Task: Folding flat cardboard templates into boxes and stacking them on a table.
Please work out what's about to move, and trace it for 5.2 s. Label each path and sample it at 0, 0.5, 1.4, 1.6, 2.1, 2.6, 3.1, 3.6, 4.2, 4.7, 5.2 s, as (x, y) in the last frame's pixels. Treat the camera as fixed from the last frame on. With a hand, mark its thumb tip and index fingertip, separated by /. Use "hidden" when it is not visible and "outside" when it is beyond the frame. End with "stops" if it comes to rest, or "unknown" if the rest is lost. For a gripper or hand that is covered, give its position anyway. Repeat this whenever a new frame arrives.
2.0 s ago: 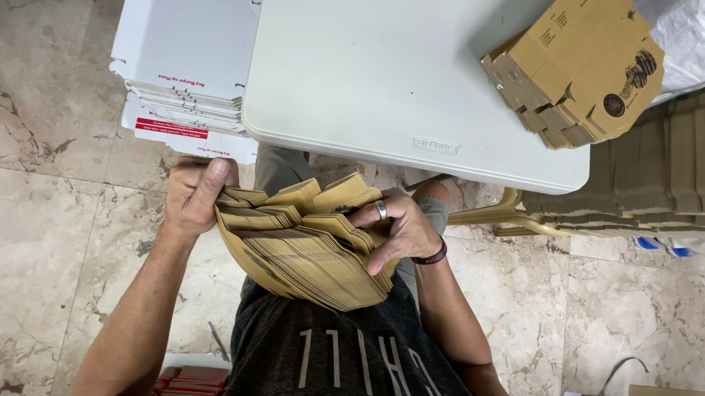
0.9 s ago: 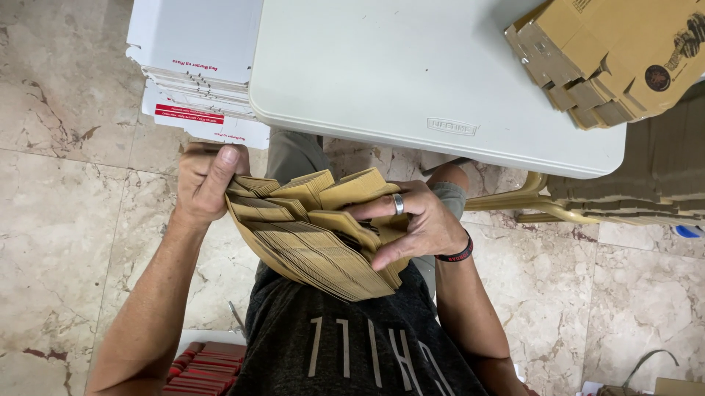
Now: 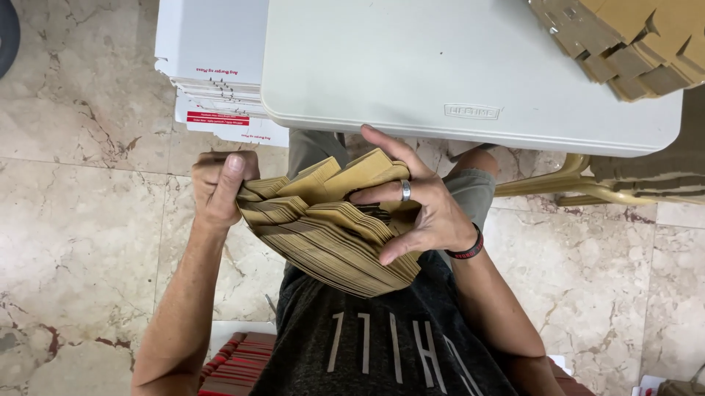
left hand: (239, 158)/(230, 196) (240, 166)/(242, 202) (248, 165)/(248, 201) (248, 166)/(249, 199) (246, 165)/(248, 199) (253, 161)/(247, 198) (254, 167)/(254, 198) (253, 165)/(252, 198) (254, 162)/(252, 196) stops
right hand: (384, 263)/(357, 199) (390, 269)/(361, 206) (377, 291)/(352, 214) (383, 290)/(352, 213) (380, 264)/(357, 203) (372, 307)/(349, 213) (383, 293)/(352, 213) (385, 289)/(351, 212) (391, 244)/(349, 210) (378, 292)/(355, 210) (380, 285)/(356, 210)

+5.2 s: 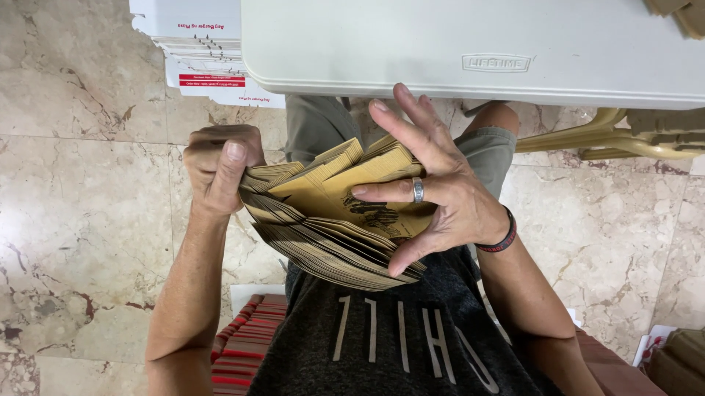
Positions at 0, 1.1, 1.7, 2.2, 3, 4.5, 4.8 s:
right hand: (387, 276)/(357, 195) (362, 277)/(349, 187) (388, 266)/(355, 190) (388, 266)/(355, 191) (375, 275)/(350, 192) (373, 283)/(349, 196) (378, 277)/(351, 196)

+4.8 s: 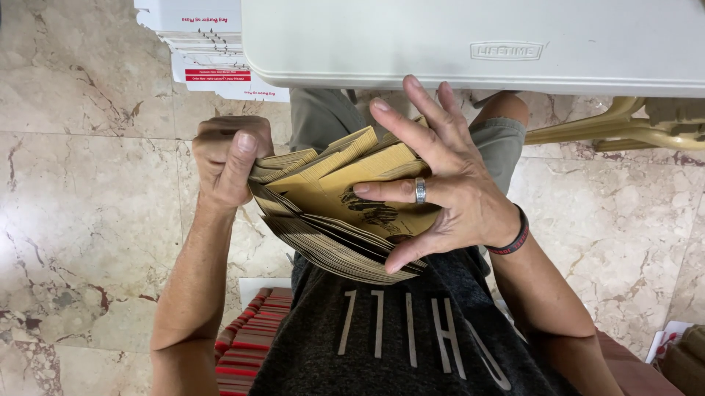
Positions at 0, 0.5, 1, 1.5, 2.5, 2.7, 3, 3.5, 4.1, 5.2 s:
thick bundle of brown cardboard templates: (342, 205) (340, 201) (343, 200) (343, 200) (339, 198) (338, 201) (341, 201) (340, 200) (342, 204) (337, 218)
left hand: (251, 134)/(249, 171) (249, 129)/(248, 169) (253, 127)/(248, 169) (251, 132)/(252, 168) (250, 124)/(251, 165) (251, 131)/(250, 171) (251, 134)/(249, 170) (248, 132)/(243, 171) (256, 134)/(251, 174) (252, 162)/(249, 186)
right hand: (383, 274)/(355, 191) (383, 197)/(346, 184) (371, 266)/(352, 188) (383, 261)/(354, 189) (365, 265)/(346, 184) (372, 265)/(347, 187) (379, 266)/(348, 190) (370, 187)/(356, 186) (369, 276)/(347, 194) (382, 289)/(350, 215)

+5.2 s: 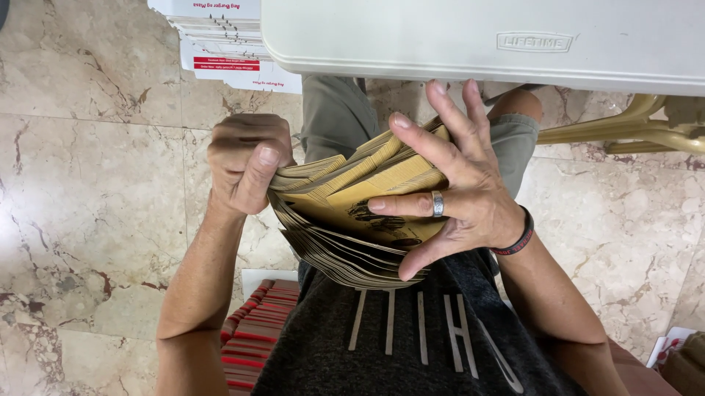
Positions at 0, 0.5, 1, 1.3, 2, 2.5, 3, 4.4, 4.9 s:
thick bundle of brown cardboard templates: (356, 209) (356, 210) (357, 199) (361, 182) (357, 193) stops
left hand: (273, 148)/(266, 174) (274, 149)/(269, 175) (274, 122)/(269, 163) (275, 103)/(271, 150) (274, 127)/(276, 160) (276, 129)/(274, 161) (278, 122)/(274, 163) (281, 124)/(277, 158) (281, 125)/(276, 156)
right hand: (399, 283)/(369, 207) (400, 276)/(371, 208) (391, 225)/(368, 190) (365, 277)/(368, 173) (386, 254)/(369, 191) (386, 226)/(379, 182) (376, 277)/(365, 190) (392, 255)/(370, 191) (387, 233)/(369, 191)

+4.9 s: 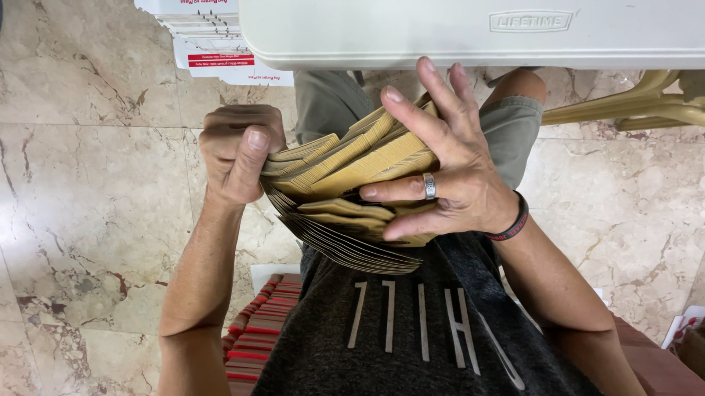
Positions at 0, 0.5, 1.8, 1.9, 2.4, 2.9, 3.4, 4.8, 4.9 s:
thick bundle of brown cardboard templates: (351, 190) (356, 179) (355, 180) (354, 179) (363, 152) outside outside stops
left hand: (262, 129)/(263, 160) (268, 105)/(271, 150) (265, 106)/(275, 147) (266, 108)/(274, 149) outside/(299, 76) outside outside outside outside
right hand: (382, 234)/(362, 191) (373, 257)/(356, 174) (362, 256)/(349, 187) (365, 253)/(350, 188) (412, 196)/(516, 93) outside outside unknown

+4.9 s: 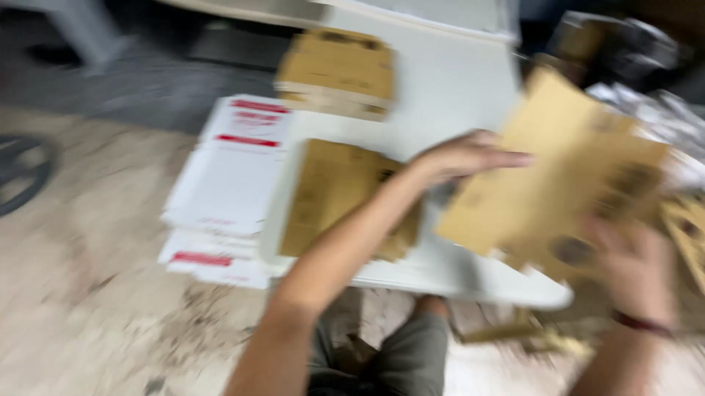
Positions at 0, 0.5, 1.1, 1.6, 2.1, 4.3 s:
thinner bundle of brown cardboard templates: (556, 181) (436, 236) (348, 246) (296, 278) (258, 297) (639, 363)
left hand: (528, 158)/(523, 166) (404, 217)/(400, 216) (298, 250)/(299, 220) (235, 269)/(238, 234) (220, 287)/(224, 256) (494, 175)/(484, 118)
right hand: (583, 225)/(574, 225) (493, 272)/(489, 282) (439, 286)/(429, 282) (387, 326)/(391, 321) (309, 312)/(301, 301) (629, 394)/(624, 393)

